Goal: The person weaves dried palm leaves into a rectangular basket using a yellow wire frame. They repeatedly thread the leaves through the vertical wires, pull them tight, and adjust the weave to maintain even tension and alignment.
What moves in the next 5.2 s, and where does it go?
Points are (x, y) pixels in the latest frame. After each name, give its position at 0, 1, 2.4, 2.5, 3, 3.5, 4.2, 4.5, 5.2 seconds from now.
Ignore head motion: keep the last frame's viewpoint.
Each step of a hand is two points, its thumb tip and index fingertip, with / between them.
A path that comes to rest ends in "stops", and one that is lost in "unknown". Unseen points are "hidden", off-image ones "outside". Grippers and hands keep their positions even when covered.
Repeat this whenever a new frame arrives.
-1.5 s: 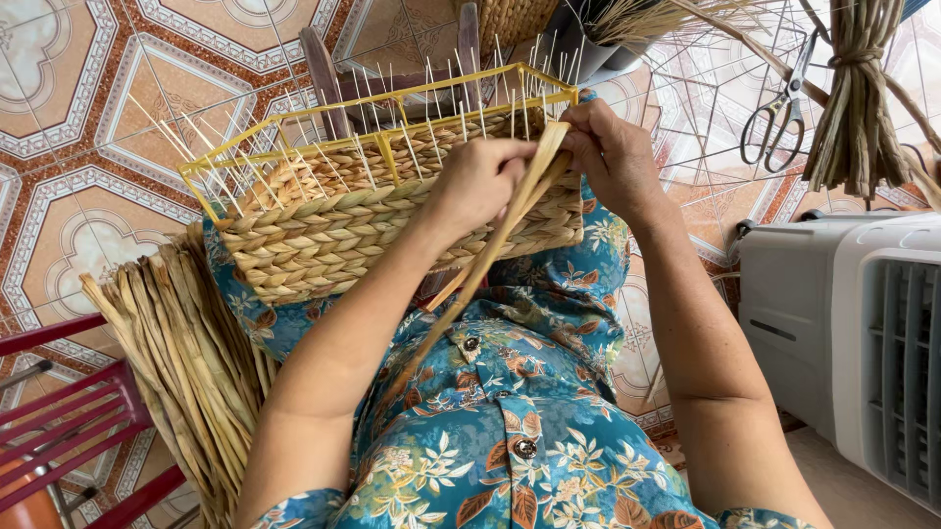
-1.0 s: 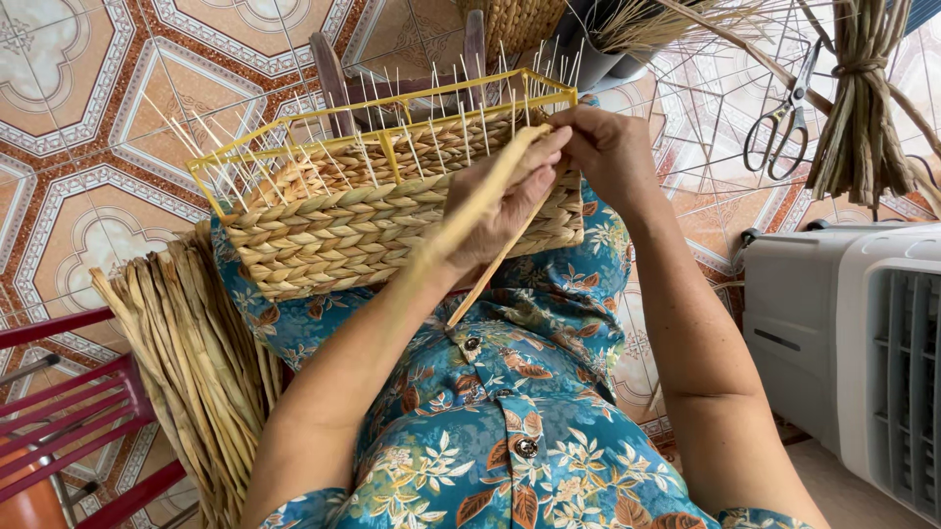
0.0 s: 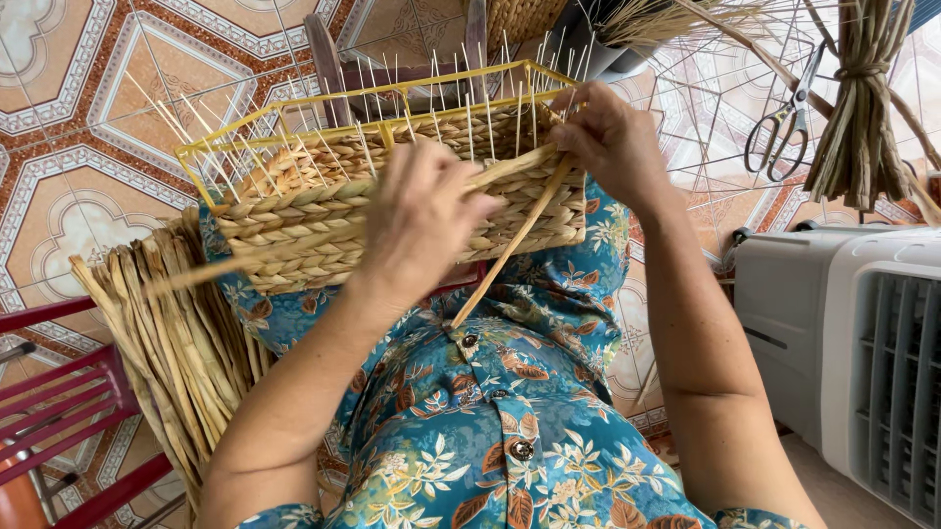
long dried palm leaf strand: (353, 232) (352, 229) (522, 58) (445, 45) (332, 206) (310, 188) (354, 255) (346, 267) (271, 91)
short dried palm leaf strand: (512, 242) (528, 107) hidden hidden (478, 187) (467, 171) (451, 148) (454, 160) hidden
left hand: (491, 211)/(474, 170) (557, 157)/(550, 164) (520, 134)/(519, 137) (523, 151)/(522, 150) (439, 177)/(432, 153) (472, 155)/(449, 145) (449, 150)/(439, 147) (438, 173)/(421, 137) (474, 155)/(451, 146)
right hand: (563, 126)/(567, 111) (546, 128)/(542, 124) (534, 129)/(533, 123) (528, 129)/(525, 127) (510, 132)/(526, 127) (500, 150)/(500, 136) (502, 141)/(504, 136) (491, 128)/(500, 118) (475, 143)/(471, 134)

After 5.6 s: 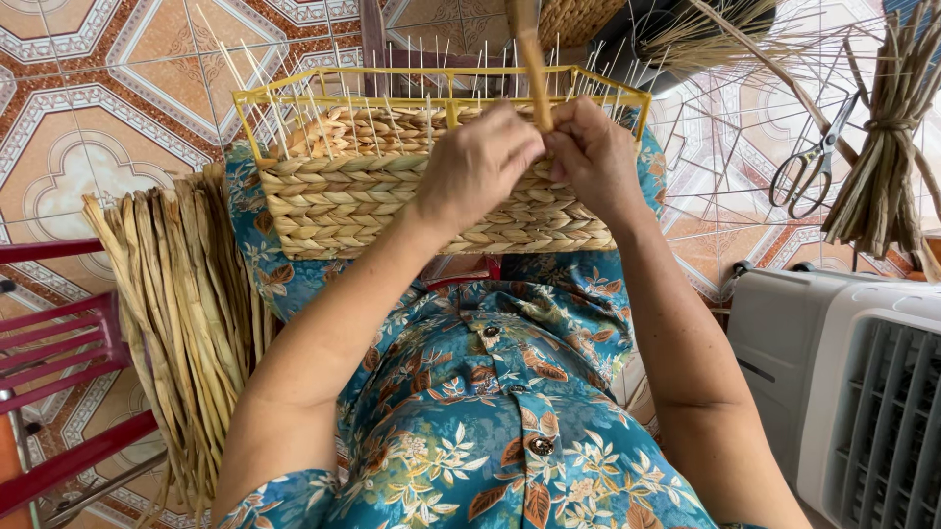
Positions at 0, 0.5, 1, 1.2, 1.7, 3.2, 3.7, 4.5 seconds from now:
woven basket with yellow wire frame: (441, 166) (443, 162) (443, 166) (447, 167) (447, 169) (432, 180) (444, 175) (408, 185)
long dried palm leaf strand: (529, 59) (413, 133) (412, 134) (372, 151) (378, 172) (412, 219) (372, 226) (372, 226)
dried palm leaf strand: hidden hidden hidden hidden hidden hidden (104, 264) (391, 223)
left hand: (545, 144)/(535, 139) (514, 153)/(514, 162) (519, 149)/(514, 150) (478, 166)/(459, 163) (483, 176)/(496, 149) (363, 276)/(349, 265) (164, 271)/(157, 271) (350, 253)/(346, 226)
right hand: (547, 131)/(545, 128) (534, 138)/(541, 136) (536, 141)/(536, 135) (539, 133)/(544, 125) (553, 118)/(551, 113) (563, 145)/(558, 135) (618, 173)/(614, 176) (481, 251)/(488, 205)

